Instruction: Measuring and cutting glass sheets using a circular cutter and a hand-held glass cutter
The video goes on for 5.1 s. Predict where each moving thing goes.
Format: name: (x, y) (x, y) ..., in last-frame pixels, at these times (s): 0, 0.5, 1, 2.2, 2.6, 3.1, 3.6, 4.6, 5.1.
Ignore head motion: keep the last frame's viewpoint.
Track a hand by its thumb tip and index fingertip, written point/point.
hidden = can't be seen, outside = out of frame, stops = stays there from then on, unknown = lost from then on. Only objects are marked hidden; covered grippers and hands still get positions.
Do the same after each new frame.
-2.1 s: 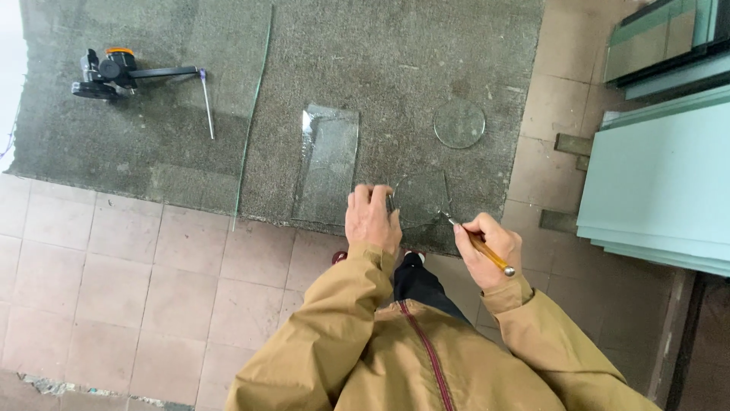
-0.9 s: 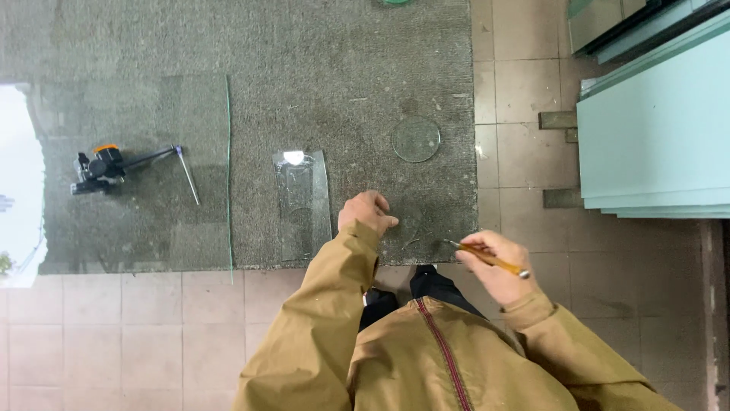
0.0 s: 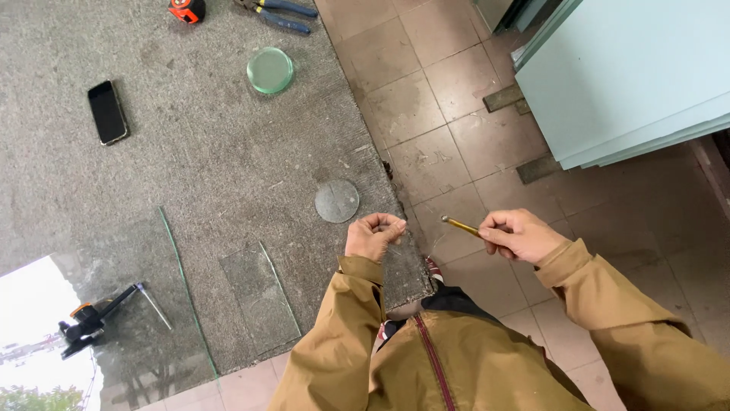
yellow hand-held glass cutter: (468, 228) (474, 220) (491, 201) (488, 200) (487, 215) (286, 233) (264, 260) (275, 308) (270, 315)
clear rounded glass piece: (415, 232) (423, 218) (418, 218) (405, 207) (339, 206) (346, 197) stops
clear rectangular glass piece: (260, 299) (260, 299) (260, 299) (260, 299) (260, 299) (260, 299) (273, 320) (262, 333) (257, 339)
left hand: (409, 223)/(401, 223) (414, 211)/(407, 212) (418, 207)/(411, 209) (402, 192)/(394, 196) (331, 213)/(320, 214) (327, 375)/(320, 373) (292, 363)/(299, 362) (290, 348)/(295, 351) (285, 354)/(292, 358)
right hand: (480, 236)/(484, 247) (489, 222)/(493, 232) (502, 211)/(500, 218) (500, 209)/(496, 216) (486, 233)/(486, 236) (294, 250)/(295, 245) (276, 275)/(276, 259) (265, 326)/(264, 321) (264, 334)/(263, 329)

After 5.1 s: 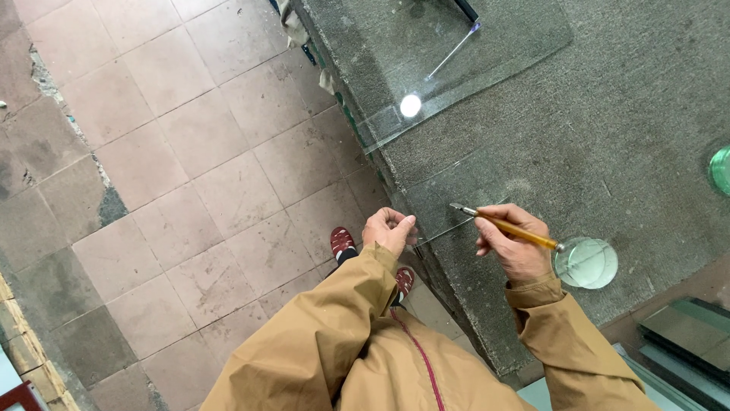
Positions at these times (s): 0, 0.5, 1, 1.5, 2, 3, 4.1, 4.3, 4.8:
yellow hand-held glass cutter: (509, 228) (491, 239) (498, 265) (474, 205) (471, 209) (516, 239) (576, 391) (569, 382) (542, 357)
clear rectangular glass piece: (452, 199) (452, 201) (447, 202) (444, 200) (446, 200) (463, 190) (469, 193) stops
clear rounded glass piece: hidden hidden hidden hidden hidden (412, 217) (521, 287) (528, 288) (518, 283)
left hand: (413, 218)/(405, 223) (413, 220)/(407, 225) (414, 220)/(409, 225) (415, 222)/(410, 227) (413, 220)/(409, 222) (411, 227)/(407, 227) (494, 270)/(476, 258) (482, 271)/(479, 257) (506, 281)/(516, 249)
right hand: (476, 217)/(479, 213) (467, 224)/(473, 228) (472, 246)/(482, 255) (449, 191)/(455, 195) (448, 197)/(461, 203) (499, 226)/(486, 212) (572, 363)/(566, 366) (558, 356)/(560, 359) (537, 331)/(541, 340)

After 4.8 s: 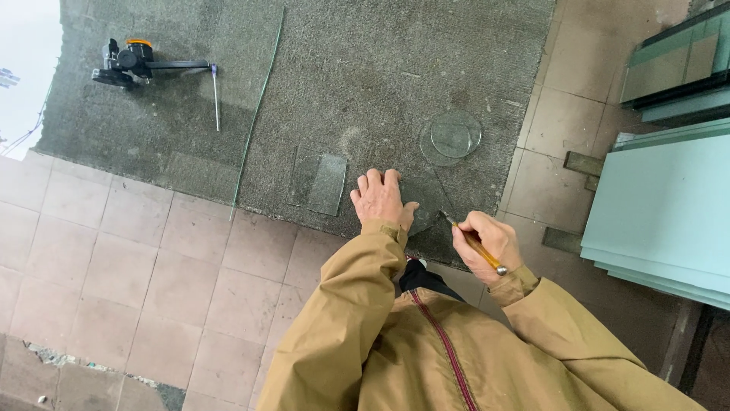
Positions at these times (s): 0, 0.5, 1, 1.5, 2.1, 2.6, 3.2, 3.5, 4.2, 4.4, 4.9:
yellow hand-held glass cutter: (474, 243) (501, 253) (545, 246) (603, 229) (590, 240) (550, 231) (428, 169) (333, 133) (381, 165) (388, 191) (360, 192)
clear rectangular glass piece: (318, 182) (318, 182) (318, 182) (318, 182) (318, 182) (318, 182) (318, 182) (320, 178) (309, 208) stops
clear rounded glass piece: (417, 205) (426, 213) (500, 214) (540, 204) (451, 139) (444, 140) stops
left hand: (415, 209)/(397, 182) (419, 209)/(402, 183) (494, 205)/(485, 200) (530, 197)/(521, 192) (447, 156)/(447, 157) (427, 143)/(429, 143) (355, 246)/(343, 240) (320, 273)/(312, 269) (316, 224)/(316, 231) stops
right hand: (455, 227)/(463, 231) (477, 247)/(479, 240) (559, 259)/(547, 262) (611, 246)/(600, 251) (596, 255)/(584, 260) (562, 245)/(553, 250) (426, 193)/(424, 186) (340, 153)/(338, 147) (360, 171)/(360, 179) (363, 198)/(359, 193) (336, 198)/(337, 194)

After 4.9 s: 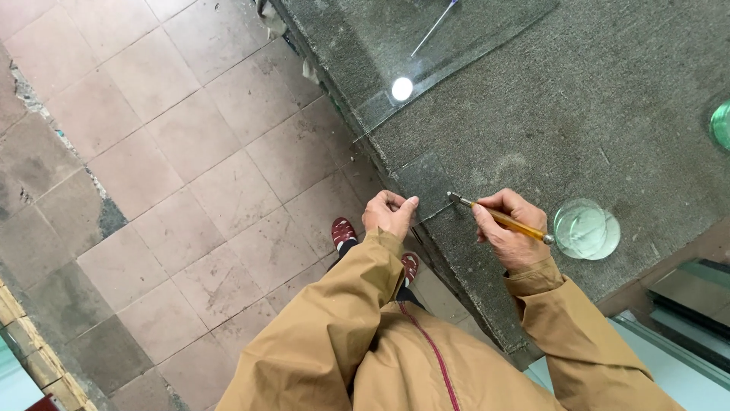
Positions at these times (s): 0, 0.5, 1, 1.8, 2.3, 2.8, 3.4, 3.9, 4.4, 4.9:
yellow hand-held glass cutter: (502, 219) (493, 226) (487, 227) (547, 290) (617, 363) outside outside (695, 398) (674, 388) (678, 364)
clear rectangular glass piece: (424, 188) (424, 190) (423, 190) (443, 210) (611, 312) (640, 356) (632, 356) (637, 358) (625, 307) (629, 306)
left hand: (416, 203)/(407, 208) (417, 204)/(408, 209) (418, 204)/(407, 209) (429, 219)/(421, 224) (586, 289)/(570, 286) (622, 332)/(607, 324) (615, 345)/(610, 333) (611, 344)/(604, 333) (595, 297)/(593, 295) (598, 297)/(596, 293)
right hand: (474, 206)/(476, 202) (471, 211)/(473, 205) (465, 212)/(471, 212) (511, 269)/(510, 266) (611, 375)/(596, 377) outside outside outside/(670, 410) (660, 405)/(647, 400) (655, 383)/(646, 373)

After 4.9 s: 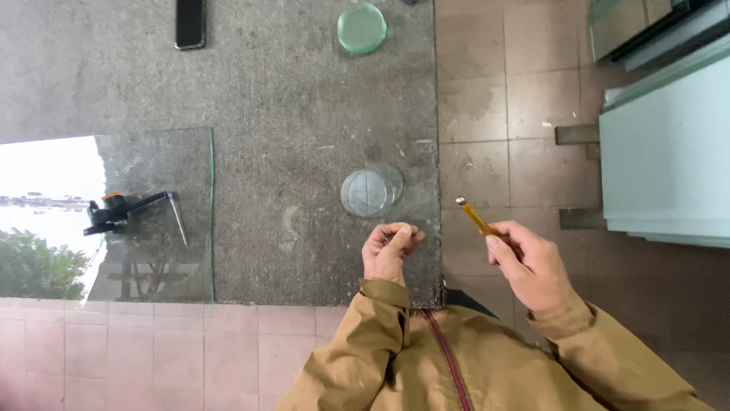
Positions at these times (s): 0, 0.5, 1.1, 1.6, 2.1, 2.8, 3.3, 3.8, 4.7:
yellow hand-held glass cutter: (478, 220) (496, 223) (538, 248) (567, 241) (543, 216) (334, 148) stops
blue-handled pliers: outside outside outside outside outside outside outside (499, 69) (505, 260)
clear rectangular glass piece: (417, 223) (452, 250) (467, 236) (490, 233) (463, 225) (402, 266) (366, 291) (416, 270) (427, 271)
left hand: (409, 232)/(405, 232) (430, 245)/(439, 240) (446, 223)/(441, 226) (473, 221)/(467, 223) (448, 225)/(445, 227) unknown
right hand: (489, 244)/(483, 243) (466, 246)/(473, 252) (549, 266)/(544, 269) (569, 262)/(568, 261) (551, 246)/(549, 238) (368, 94)/(366, 86) (413, 9)/(414, 5) (508, 114)/(505, 106) (514, 264)/(499, 265)

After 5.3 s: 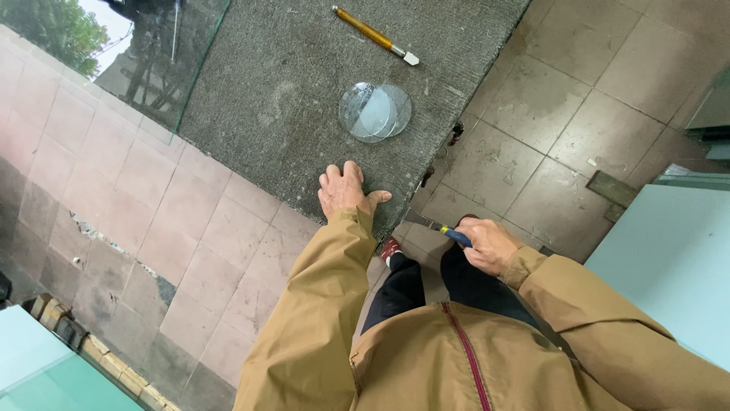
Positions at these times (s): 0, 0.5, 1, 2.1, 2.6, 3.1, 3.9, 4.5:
blue-handled pliers: (446, 231) (453, 243) (473, 210) outside stops
clear glass disc: (386, 111) (386, 111) (386, 111) hidden hidden hidden (367, 51) outside
clear rounded glass piece: (374, 114) (374, 114) (374, 114) hidden hidden hidden (358, 35) outside
clear rectangular glass piece: (386, 208) (385, 210) (381, 194) hidden hidden hidden (371, 58) outside
clear rounded glass piece: (365, 111) (365, 111) (365, 111) hidden hidden hidden (357, 33) outside
left hand: (387, 197)/(357, 181) (389, 206)/(360, 185) (369, 177)/(366, 176) unknown
right hand: (468, 248)/(463, 245) (465, 270)/(457, 260) (497, 235)/(487, 229) unknown

